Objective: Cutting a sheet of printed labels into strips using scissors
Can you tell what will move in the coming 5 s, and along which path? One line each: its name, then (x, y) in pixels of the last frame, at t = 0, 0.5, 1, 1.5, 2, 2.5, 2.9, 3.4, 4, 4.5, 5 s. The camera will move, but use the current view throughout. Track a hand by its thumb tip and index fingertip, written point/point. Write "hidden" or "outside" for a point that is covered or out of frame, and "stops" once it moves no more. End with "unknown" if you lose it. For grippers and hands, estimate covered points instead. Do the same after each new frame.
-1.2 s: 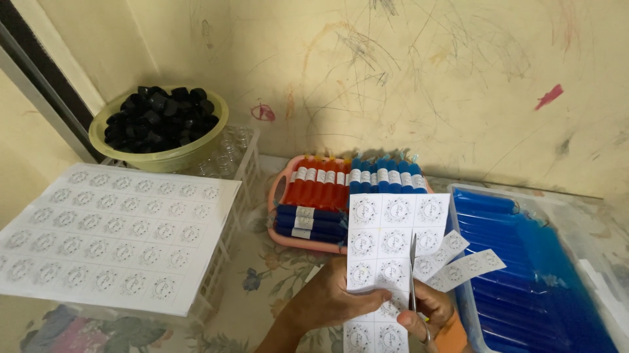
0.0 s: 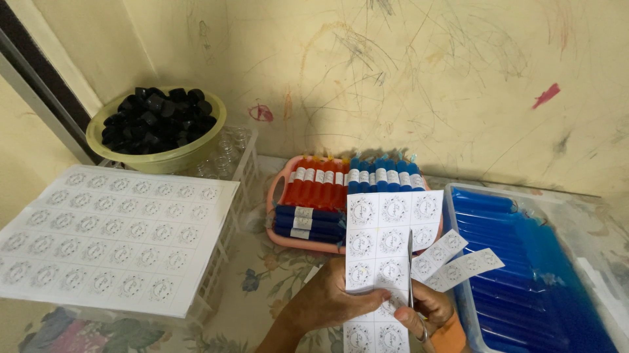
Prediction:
metal scissors: (411, 291) (410, 291) (410, 289) (416, 290) (417, 289) (415, 286) (414, 284) (412, 283) (420, 282) stops
left hand: (386, 292)/(380, 287) (386, 293)/(385, 283) (385, 292)/(382, 284) (392, 300)/(397, 285) (394, 300)/(391, 291) (392, 297)/(401, 277) (391, 296)/(400, 270) (389, 293)/(388, 279) (395, 304)/(397, 264) (399, 304)/(397, 263) (397, 302)/(394, 259)
right hand: (397, 311)/(388, 280) (397, 310)/(389, 279) (395, 310)/(391, 275) (402, 308)/(393, 275) (402, 306)/(393, 284) (401, 305)/(391, 275) (398, 303)/(392, 274) (399, 305)/(391, 273) (405, 303)/(392, 272) stops

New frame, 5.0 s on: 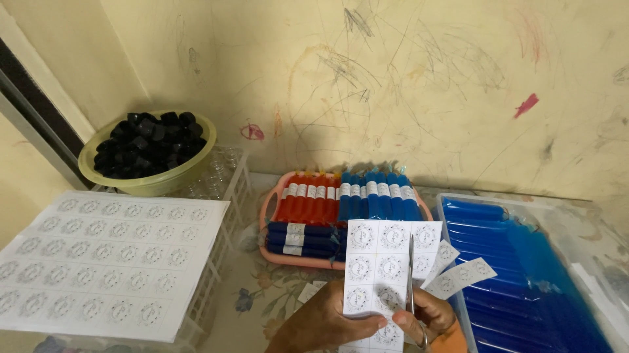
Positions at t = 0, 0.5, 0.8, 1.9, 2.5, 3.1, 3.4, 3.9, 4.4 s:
white printed label sheet: (379, 285) (379, 286) (385, 289) (385, 290) (384, 291) (390, 294) stops
metal scissors: (411, 294) (411, 293) (419, 293) (421, 288) stops
left hand: (385, 318)/(383, 274) (384, 319)/(386, 276) (388, 321)/(387, 277) (390, 324)/(398, 290) (392, 327)/(400, 284) (395, 332)/(409, 296) (395, 333)/(411, 302) (395, 330)/(407, 299) (394, 329)/(408, 297)
right hand: (397, 315)/(389, 286) (399, 320)/(389, 283) (401, 313)/(394, 283) (402, 307)/(393, 279) (401, 309)/(396, 282) (409, 304)/(402, 278) stops

